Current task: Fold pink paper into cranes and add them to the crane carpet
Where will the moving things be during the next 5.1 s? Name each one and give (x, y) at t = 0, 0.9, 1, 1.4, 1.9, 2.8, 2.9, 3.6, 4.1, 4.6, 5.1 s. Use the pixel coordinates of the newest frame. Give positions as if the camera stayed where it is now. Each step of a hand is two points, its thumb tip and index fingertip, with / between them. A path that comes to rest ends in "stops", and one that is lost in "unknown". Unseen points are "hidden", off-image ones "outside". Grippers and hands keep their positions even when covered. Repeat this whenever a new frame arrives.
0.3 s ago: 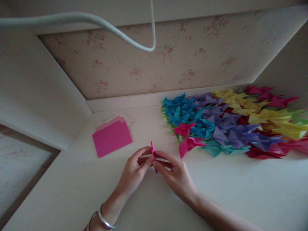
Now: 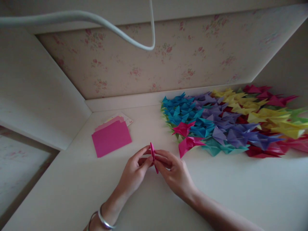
pink origami paper crane: (154, 157) (157, 161) (157, 162) (157, 162) (158, 158) (157, 159) (158, 161) (158, 160) (163, 160) stops
left hand: (154, 157)/(154, 147) (156, 159)/(158, 149) (157, 161)/(159, 149) (155, 161)/(158, 149) (154, 164)/(159, 149) (158, 164)/(160, 151) (159, 165)/(159, 150) (157, 161)/(159, 150) (155, 160)/(158, 153) stops
right hand: (156, 162)/(153, 153) (158, 157)/(157, 150) (158, 157)/(156, 150) (159, 158)/(154, 151) (162, 160)/(156, 150) (163, 157)/(162, 153) (163, 157)/(160, 156) (160, 161)/(157, 153) (164, 156)/(156, 152) (160, 163)/(154, 165) (161, 163)/(156, 164)

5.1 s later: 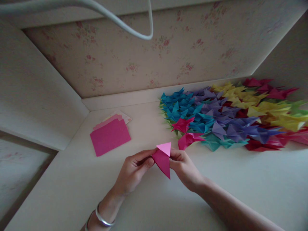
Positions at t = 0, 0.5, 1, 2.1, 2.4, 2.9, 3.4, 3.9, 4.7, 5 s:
pink origami paper crane: (163, 158) (161, 157) (162, 163) (160, 158) (153, 155) (153, 155) (154, 157) (159, 150) (156, 154) (155, 157)
left hand: (154, 160)/(157, 151) (155, 159)/(155, 149) (156, 159)/(158, 151) (152, 154)/(154, 155) (149, 150)/(150, 151) (147, 149)/(150, 148) (149, 150)/(151, 149) (154, 156)/(152, 147) (151, 159)/(152, 148) (149, 156)/(154, 151)
right hand: (160, 160)/(155, 162) (161, 159)/(158, 170) (163, 160)/(158, 154) (156, 160)/(155, 154) (160, 152)/(157, 151) (160, 151)/(155, 152) (156, 156)/(151, 156) (161, 150)/(157, 145) (163, 155)/(157, 150) (161, 158)/(156, 153)

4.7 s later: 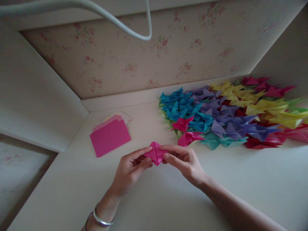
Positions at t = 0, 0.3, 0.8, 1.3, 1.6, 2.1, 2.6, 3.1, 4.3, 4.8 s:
pink origami paper crane: (156, 153) (155, 157) (157, 157) (155, 163) (157, 158) (157, 158) (156, 161) (157, 159) (157, 159) (153, 154)
left hand: (152, 158)/(153, 148) (149, 156)/(154, 151) (151, 154)/(152, 146) (152, 155)/(155, 153) (151, 163)/(154, 151) (154, 157)/(158, 163) (152, 158)/(156, 157) (153, 160)/(155, 152) (153, 155)/(154, 155) (158, 158)/(153, 148)
right hand: (163, 155)/(157, 150) (161, 157)/(156, 153) (162, 154)/(161, 149) (160, 157)/(154, 157) (163, 160)/(157, 156) (160, 158)/(157, 162) (161, 158)/(155, 159) (164, 156)/(162, 158) (160, 155)/(159, 150) (158, 154)/(156, 150)

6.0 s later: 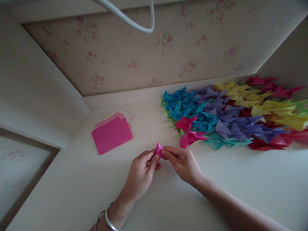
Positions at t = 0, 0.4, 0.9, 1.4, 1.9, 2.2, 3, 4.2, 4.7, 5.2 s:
pink origami paper crane: (159, 151) (159, 154) (160, 157) (163, 155) (156, 152) (157, 153) (159, 157) (157, 159) (158, 155) (160, 160)
left hand: (160, 156)/(164, 154) (157, 153)/(160, 156) (156, 157)/(162, 162) (162, 157)/(165, 156) (153, 151)/(157, 157) (155, 152)/(161, 153) (158, 154)/(164, 158) (155, 151)/(157, 158) (154, 153)/(158, 152) (158, 156)/(162, 156)
right hand: (163, 150)/(158, 156) (160, 153)/(157, 162) (161, 153)/(157, 157) (164, 147)/(163, 155) (161, 151)/(162, 153) (158, 153)/(159, 168) (160, 153)/(160, 166) (155, 161)/(154, 170) (161, 152)/(156, 163) (159, 154)/(158, 166)

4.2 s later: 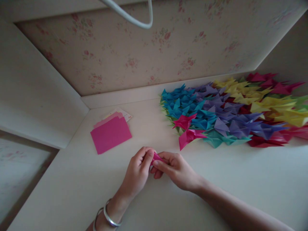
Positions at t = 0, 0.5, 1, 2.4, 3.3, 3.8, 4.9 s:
pink origami paper crane: (156, 158) (156, 154) (158, 159) (156, 154) (156, 148) (162, 151) (159, 150)
left hand: (153, 150)/(155, 157) (153, 152)/(157, 151) (156, 155)/(161, 155) (154, 154)/(154, 167) (148, 148)/(150, 147) (157, 154)/(157, 152) (151, 150)/(153, 154)
right hand: (153, 160)/(153, 169) (159, 151)/(154, 162) (157, 152)/(157, 165) (158, 152)/(157, 160) (163, 147)/(158, 148) (166, 148)/(161, 141) (168, 141)/(165, 147)

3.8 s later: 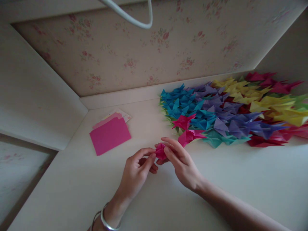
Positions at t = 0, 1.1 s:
left hand: (156, 155)/(156, 153) (150, 151)/(152, 155)
right hand: (165, 148)/(160, 141) (167, 142)/(164, 148)

